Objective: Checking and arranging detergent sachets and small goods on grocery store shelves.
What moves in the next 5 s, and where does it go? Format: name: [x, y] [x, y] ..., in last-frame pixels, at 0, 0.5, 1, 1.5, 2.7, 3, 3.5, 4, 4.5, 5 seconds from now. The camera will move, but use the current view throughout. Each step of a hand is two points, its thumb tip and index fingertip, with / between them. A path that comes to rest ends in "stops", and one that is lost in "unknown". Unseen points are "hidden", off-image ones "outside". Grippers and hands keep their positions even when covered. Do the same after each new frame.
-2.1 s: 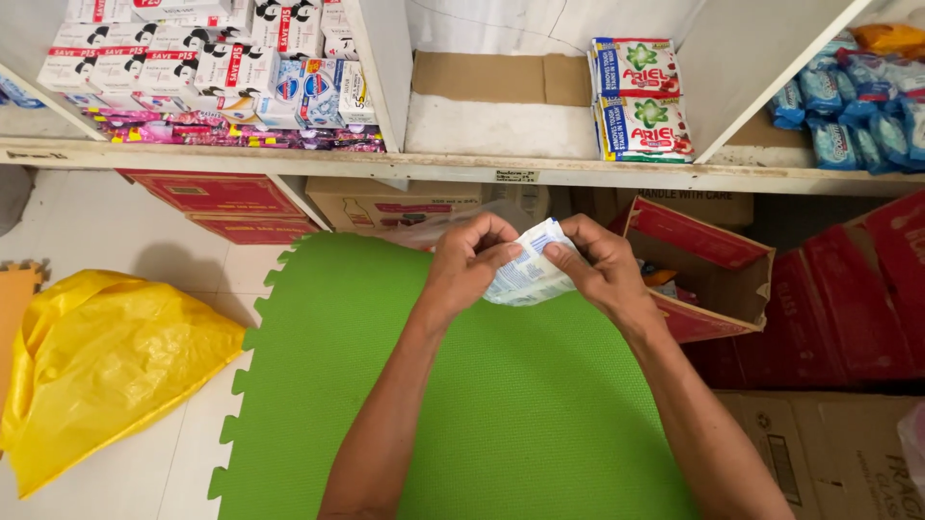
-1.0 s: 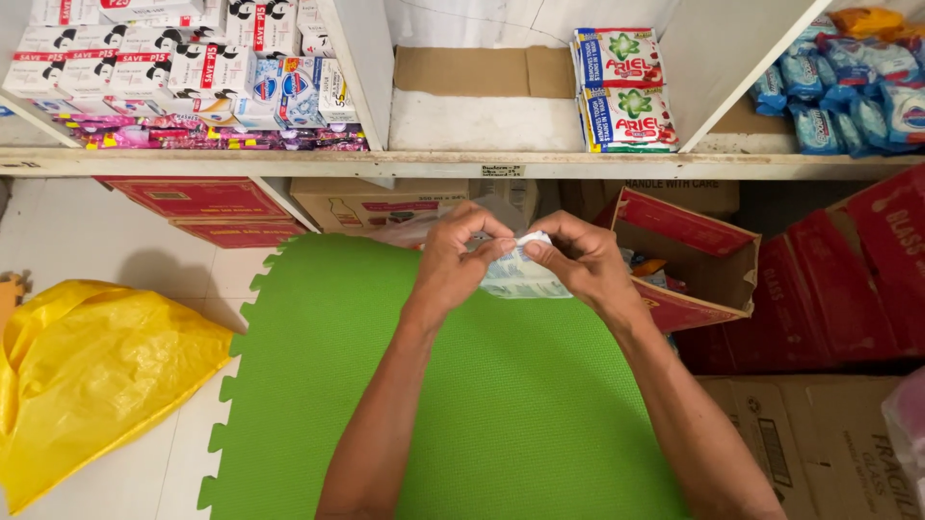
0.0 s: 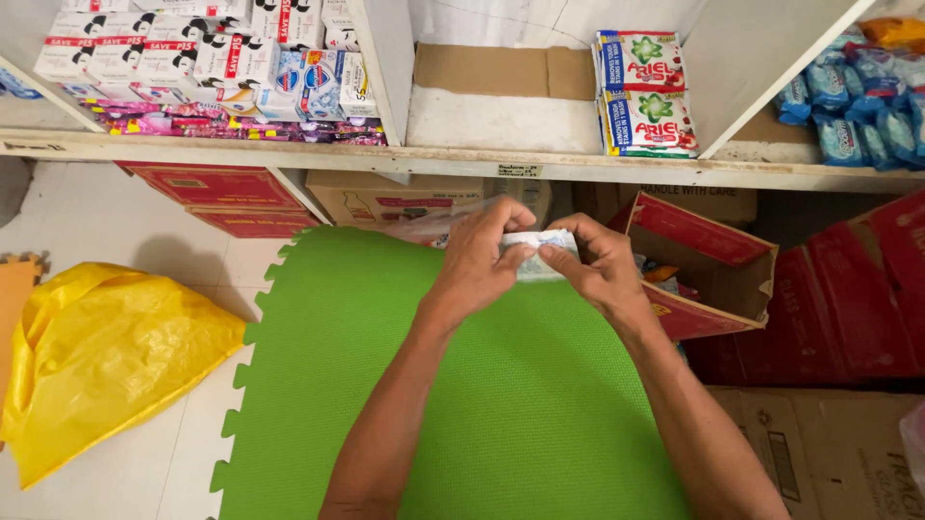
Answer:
green and white Ariel detergent sachet: [538, 256] [546, 259] [541, 265] [540, 264] [544, 261] [542, 263] [535, 266] stops
left hand: [531, 251]/[525, 220] [538, 257]/[529, 239] [518, 251]/[502, 214] [502, 242]/[508, 230] [509, 267]/[508, 244] [508, 260]/[504, 250] [522, 268]/[514, 243] [521, 265]/[515, 255] [518, 255]/[517, 250] [512, 254]/[510, 250]
right hand: [545, 249]/[548, 239] [557, 253]/[562, 245] [559, 253]/[562, 245] [558, 255]/[558, 245] [544, 266]/[547, 249] [552, 263]/[551, 245] [539, 267]/[543, 256] [535, 272]/[538, 255] [545, 267]/[543, 257] [552, 265]/[556, 255]

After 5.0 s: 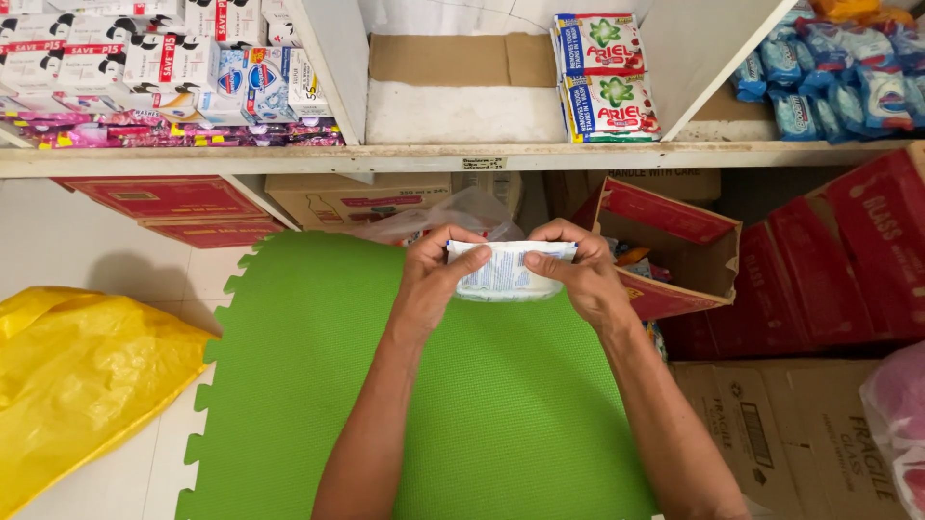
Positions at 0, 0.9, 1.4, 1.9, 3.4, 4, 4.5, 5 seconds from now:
green and white Ariel detergent sachet: [509, 269] [514, 271] [519, 274] [505, 255] [556, 204] [600, 112] [605, 64] [590, 45]
left hand: [485, 250]/[483, 247] [494, 262]/[490, 255] [489, 248]/[497, 249] [468, 236]/[486, 223] [526, 226]/[517, 182] [564, 127]/[553, 96] [568, 84]/[573, 58] [566, 89]/[568, 62]
right hand: [526, 260]/[530, 248] [523, 267]/[524, 259] [531, 271]/[532, 263] [518, 288]/[505, 263] [578, 223]/[595, 194] [622, 140]/[627, 120] [620, 97]/[627, 72] [597, 100]/[606, 65]

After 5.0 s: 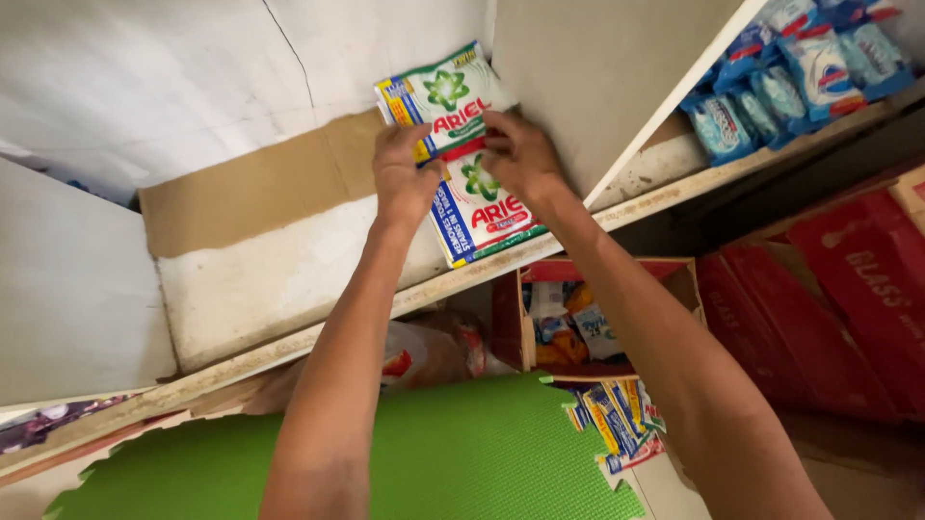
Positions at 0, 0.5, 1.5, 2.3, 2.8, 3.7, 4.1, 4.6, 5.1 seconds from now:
green and white Ariel detergent sachet: hidden hidden [724, 435] [681, 387] [676, 398] outside outside outside outside
left hand: [437, 162]/[426, 128] [454, 183]/[440, 145] [672, 411]/[669, 398] [643, 389]/[636, 386] [641, 394]/[636, 390] [718, 474]/[730, 434] [537, 432]/[542, 418] outside outside/[429, 513]
right hand: [485, 162]/[481, 113] [532, 219]/[527, 208] [605, 409]/[602, 396] [643, 401]/[661, 388] [676, 412]/[680, 408] outside/[909, 489] [688, 491]/[686, 473] outside outside

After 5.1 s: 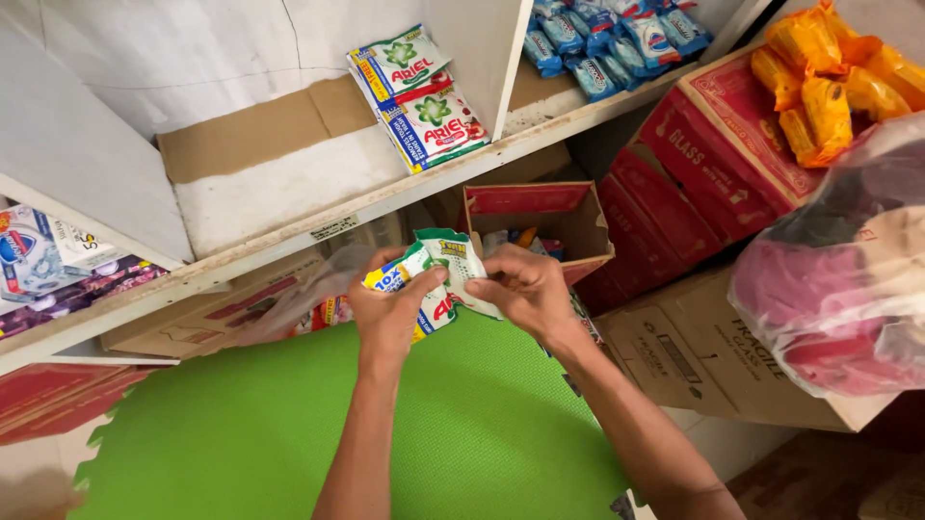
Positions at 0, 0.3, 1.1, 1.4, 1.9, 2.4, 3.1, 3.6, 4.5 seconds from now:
green and white Ariel detergent sachet: [432, 277] [428, 276] [420, 273] [424, 266] [411, 268] [441, 284] [430, 277] [416, 288] [404, 278]
left hand: [443, 272]/[422, 255] [436, 273]/[417, 259] [422, 268]/[402, 250] [423, 272]/[409, 258] [376, 289]/[356, 258] [416, 282]/[406, 275] [419, 275]/[409, 270] [394, 264]/[396, 262] [360, 257]/[361, 272]
right hand: [471, 286]/[470, 276] [457, 272]/[463, 262] [457, 265]/[464, 255] [450, 254]/[463, 245] [451, 267]/[455, 256] [443, 278]/[452, 258] [442, 275]/[446, 259] [446, 286]/[451, 272] [451, 282]/[444, 266]

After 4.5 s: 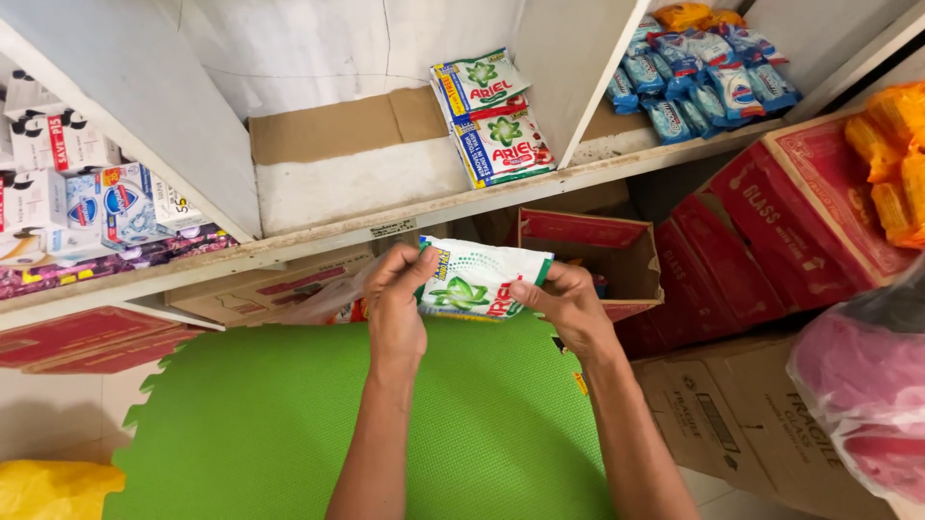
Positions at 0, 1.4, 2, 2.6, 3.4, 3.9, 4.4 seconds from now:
green and white Ariel detergent sachet: [480, 280] [502, 285] [498, 295] [497, 296] [497, 296] [500, 291] [491, 302]
left hand: [433, 254]/[431, 269] [473, 262]/[476, 261] [490, 285]/[482, 269] [497, 293]/[480, 287] [464, 293]/[458, 271] [458, 281]/[458, 276] [466, 278]/[463, 277]
right hand: [512, 293]/[507, 276] [505, 283]/[506, 271] [510, 279]/[512, 270] [500, 313]/[498, 292] [510, 290]/[505, 277] [522, 275]/[522, 263] [497, 288]/[496, 271]

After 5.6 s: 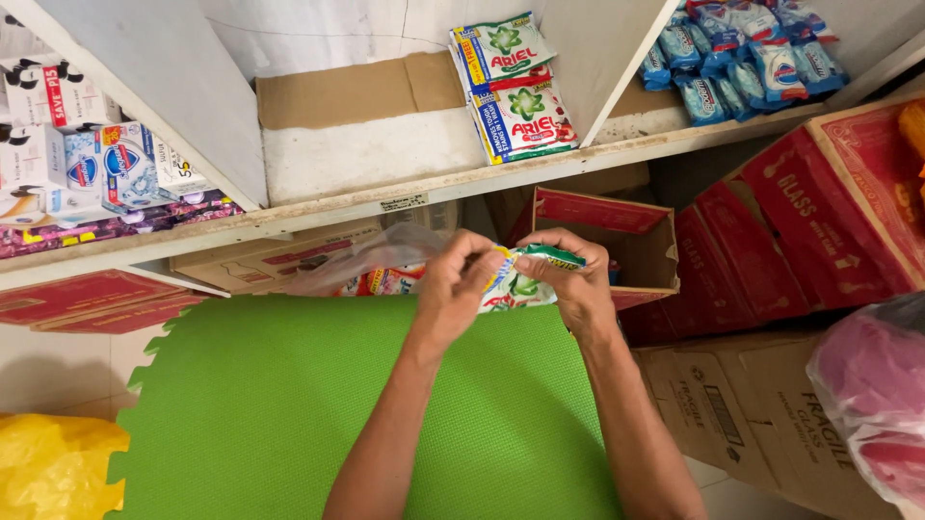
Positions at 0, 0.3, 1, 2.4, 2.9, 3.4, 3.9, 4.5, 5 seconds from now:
green and white Ariel detergent sachet: [520, 279] [527, 266] [532, 268] [511, 278] [514, 245] [497, 159] [507, 117] [521, 114] [521, 114]
left hand: [499, 255]/[496, 256] [496, 263]/[493, 257] [482, 270]/[483, 246] [495, 279]/[496, 259] [496, 253]/[492, 237] [474, 179]/[476, 154] [481, 157]/[471, 118] [484, 161]/[480, 163] [554, 239]/[553, 229]
right hand: [519, 264]/[522, 248] [534, 253]/[540, 235] [553, 251]/[561, 234] [522, 277]/[528, 257] [527, 231]/[531, 214] [538, 174]/[541, 139] [531, 155]/[523, 116] [530, 163]/[535, 135] [568, 234]/[573, 225]

